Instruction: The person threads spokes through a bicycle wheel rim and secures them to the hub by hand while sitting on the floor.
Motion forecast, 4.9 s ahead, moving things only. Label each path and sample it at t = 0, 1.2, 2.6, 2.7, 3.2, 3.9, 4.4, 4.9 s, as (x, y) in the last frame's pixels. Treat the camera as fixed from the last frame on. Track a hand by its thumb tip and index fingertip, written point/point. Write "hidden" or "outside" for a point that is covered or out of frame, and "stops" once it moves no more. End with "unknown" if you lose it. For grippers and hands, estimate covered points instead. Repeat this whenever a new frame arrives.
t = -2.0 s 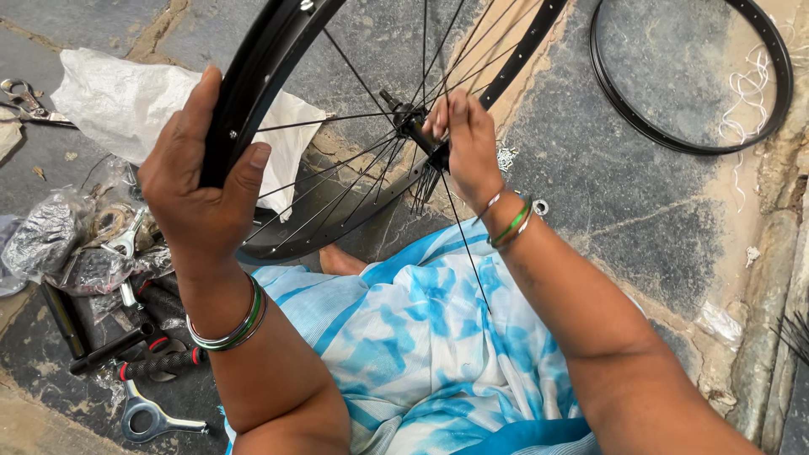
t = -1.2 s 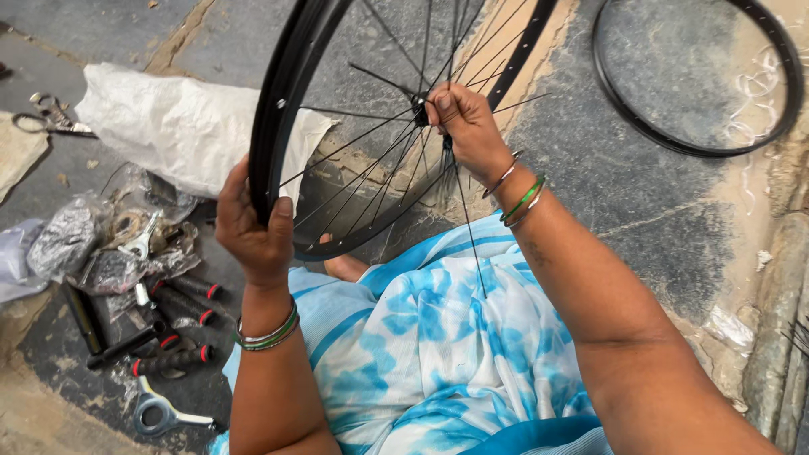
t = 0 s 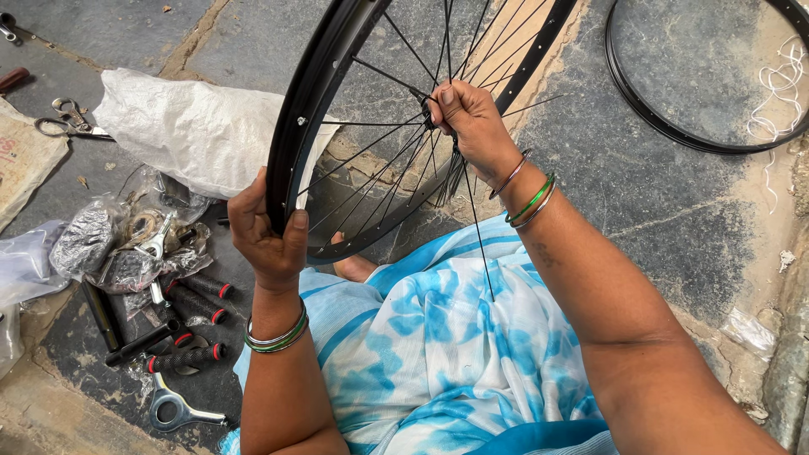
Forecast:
black spoked bicycle wheel: (417, 107) (426, 115) (376, 126) (374, 126) (373, 128) (340, 126) (366, 108) (403, 106)
left hand: (298, 208)/(266, 179) (270, 224)/(263, 193) (348, 174)/(370, 146) (348, 178)/(370, 148) (342, 183)/(370, 150) (270, 113)/(301, 82) (283, 118)/(308, 85) (305, 195)/(321, 176)
right hand: (443, 88)/(434, 115) (476, 87)/(465, 115) (397, 156)/(397, 164) (400, 154)/(391, 155) (399, 157)/(385, 148) (460, 288)/(452, 273) (511, 223)/(508, 220) (522, 166)/(523, 164)

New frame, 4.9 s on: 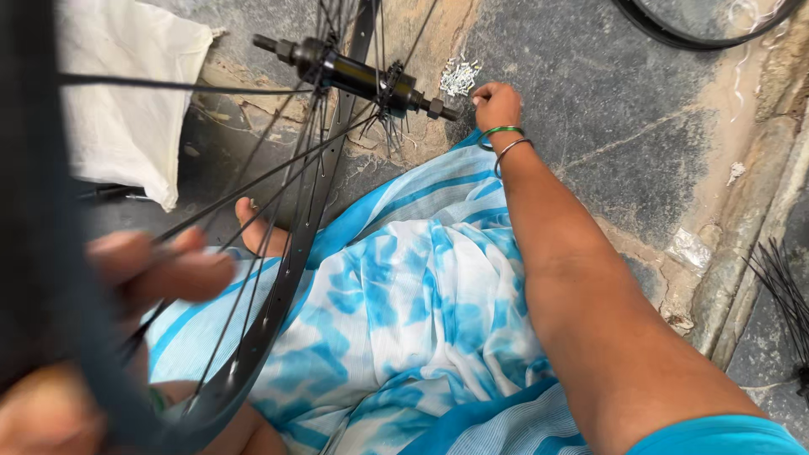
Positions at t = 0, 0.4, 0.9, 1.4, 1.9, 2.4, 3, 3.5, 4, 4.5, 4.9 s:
black spoked bicycle wheel: (291, 101) (288, 104) (134, 226) (218, 252) (222, 264) (255, 318) (152, 303) (230, 174) (219, 212) (227, 221) (197, 251)
small silver spoke nipple: (477, 100) (479, 116) (475, 45) hidden hidden hidden (135, 297) hidden hidden hidden hidden
left hand: (109, 346)/(162, 243) (93, 335)/(145, 218) (129, 334)/(157, 213) (221, 299)/(247, 211) (225, 312)/(240, 205) (240, 286)/(264, 259) (113, 352)/(196, 264) (166, 330)/(200, 291) (161, 322)/(131, 322) (205, 324)/(153, 323) (187, 323)/(169, 315)
right hand: (475, 98)/(477, 94) (480, 115)/(484, 115) (485, 58)/(484, 47) (25, 432)/outside (40, 381)/outside (59, 417)/outside (257, 173)/(204, 145) (296, 213)/(286, 205) (299, 239)/(243, 216) (249, 259)/(272, 237) (219, 320)/(212, 272)

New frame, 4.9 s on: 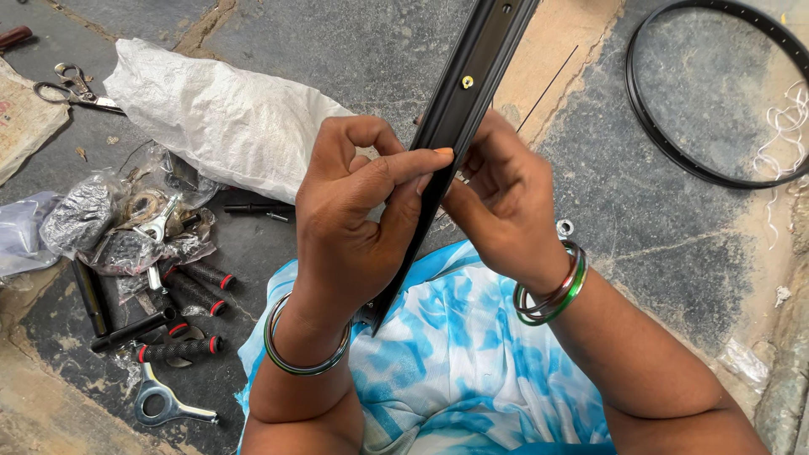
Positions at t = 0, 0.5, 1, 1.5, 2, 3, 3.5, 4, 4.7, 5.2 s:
black spoked bicycle wheel: (453, 126) (434, 131) (426, 142) (417, 129) (419, 128) (420, 126) (431, 115) (444, 116) (421, 133) (451, 119)
small silver spoke nipple: hidden (427, 146) (429, 135) (428, 104) (435, 100) (441, 79) hidden hidden hidden hidden
small silver spoke nipple: hidden hidden hidden hidden hidden hidden hidden hidden (523, 185) (564, 128)
left hand: (424, 170)/(438, 148) (387, 234)/(377, 189) (379, 254)/(396, 232) (372, 227)/(388, 211) (367, 224)/(386, 210) (380, 226)/(400, 198) (339, 189)/(357, 167) (364, 163)/(364, 147) (306, 233)/(299, 202) (402, 177)/(418, 153)
right hand: (437, 176)/(442, 149) (426, 151)/(444, 153) (426, 142)/(418, 123) (433, 133)/(433, 115) (436, 105)/(448, 113) (431, 88)/(448, 90) (493, 147)/(502, 122) (561, 175)/(561, 174) (521, 185)/(526, 184) (571, 142)/(568, 130)

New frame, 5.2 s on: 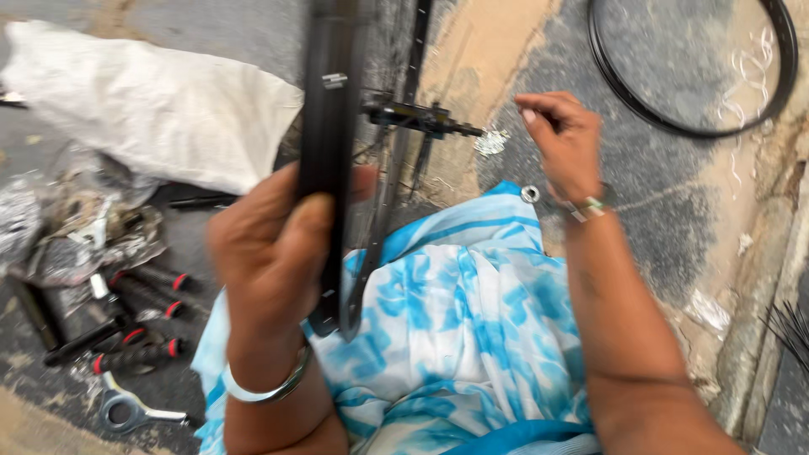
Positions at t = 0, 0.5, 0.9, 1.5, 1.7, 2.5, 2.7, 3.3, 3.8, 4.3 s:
black spoked bicycle wheel: (373, 120) (390, 154) (388, 176) (379, 164) (370, 176) (396, 162) (410, 158) (407, 152) stops
small silver spoke nipple: hidden hidden hidden (400, 117) (400, 122) (399, 143) (411, 142) (408, 140) (404, 139) (400, 138)
small silver spoke nipple: (520, 105) (337, 242) hidden hidden hidden hidden (390, 224) hidden hidden hidden
left hand: (319, 196)/(340, 162) (374, 214)/(386, 170) (379, 222)/(394, 182) (381, 237)/(365, 228) (366, 238)/(372, 227) (387, 231)/(364, 184) (388, 236)/(366, 212) (373, 234)/(388, 216) (384, 234)/(371, 219) (374, 227)/(371, 213)
right hand: (528, 119)/(523, 107) (382, 234)/(345, 229) (364, 222)/(353, 202) (322, 247)/(325, 229) (332, 243)/(299, 206) (420, 199)/(405, 179) (404, 216)/(386, 202) (393, 225)/(388, 194) (375, 219)/(405, 219) (376, 212)/(382, 200)

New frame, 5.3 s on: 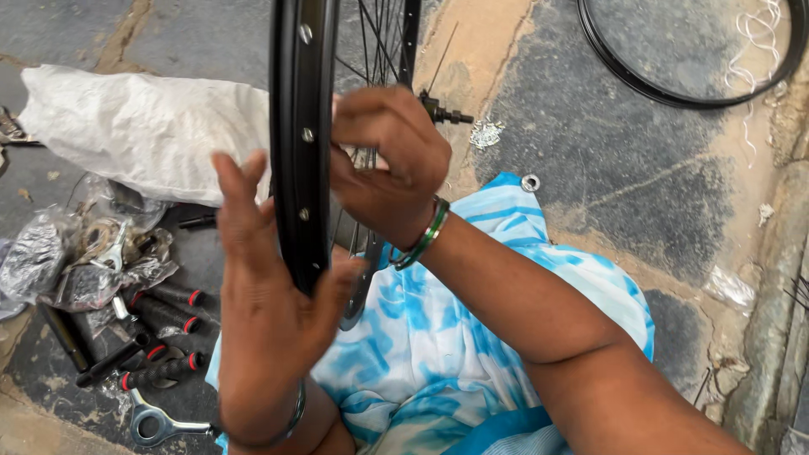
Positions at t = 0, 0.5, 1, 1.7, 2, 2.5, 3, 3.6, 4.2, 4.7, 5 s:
black spoked bicycle wheel: (348, 107) (380, 91) (354, 101) (349, 106) (344, 108) (335, 108) (341, 105) (343, 103) (358, 98) (356, 125) (340, 135)
small silver spoke nipple: (307, 135) (312, 102) (243, 50) (223, 49) (242, 33) (235, 41) (239, 37) hidden hidden hidden hidden
left hand: (352, 262)/(227, 174) (332, 177)/(238, 126) (282, 162)/(173, 112) (337, 190)/(311, 166) (345, 178)/(311, 174) (347, 191)/(306, 180) (353, 184)/(314, 178) (343, 172)/(306, 154) (308, 133)/(273, 120) (331, 191)/(312, 113) (292, 177)/(317, 129)
right hand: (314, 126)/(336, 130) (413, 151)/(441, 104) (459, 77)/(451, 67) (323, 227)/(345, 140) (361, 228)/(354, 210) (403, 139)/(399, 134) (397, 149)/(401, 131) (397, 168)/(388, 136) (376, 177)/(381, 168) (390, 122)/(388, 117) (374, 139)/(370, 138)

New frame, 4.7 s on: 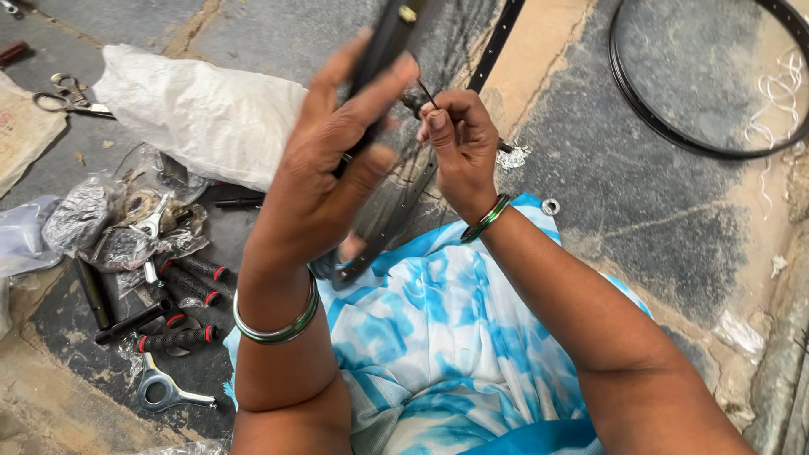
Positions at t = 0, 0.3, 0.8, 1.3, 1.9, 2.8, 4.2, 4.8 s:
black spoked bicycle wheel: (411, 107) (393, 118) (388, 119) (373, 130) (397, 88) (384, 83) (389, 161) (396, 168)
small silver spoke nipple: hidden hidden hidden hidden (510, 173) (515, 155) (363, 173) hidden
left hand: (396, 147)/(391, 81) (359, 140)/(380, 106) (362, 152)/(386, 126) (355, 153)/(377, 112) (330, 155)/(331, 132) (334, 169)/(338, 148) (396, 202)/(402, 155) (397, 206)/(394, 207)
right hand: (433, 115)/(431, 112) (417, 129)/(413, 129) (400, 138)/(402, 134) (397, 210)/(390, 191) (509, 169)/(509, 167) (517, 147)/(521, 147) (378, 165)/(325, 130) (360, 199)/(344, 174)

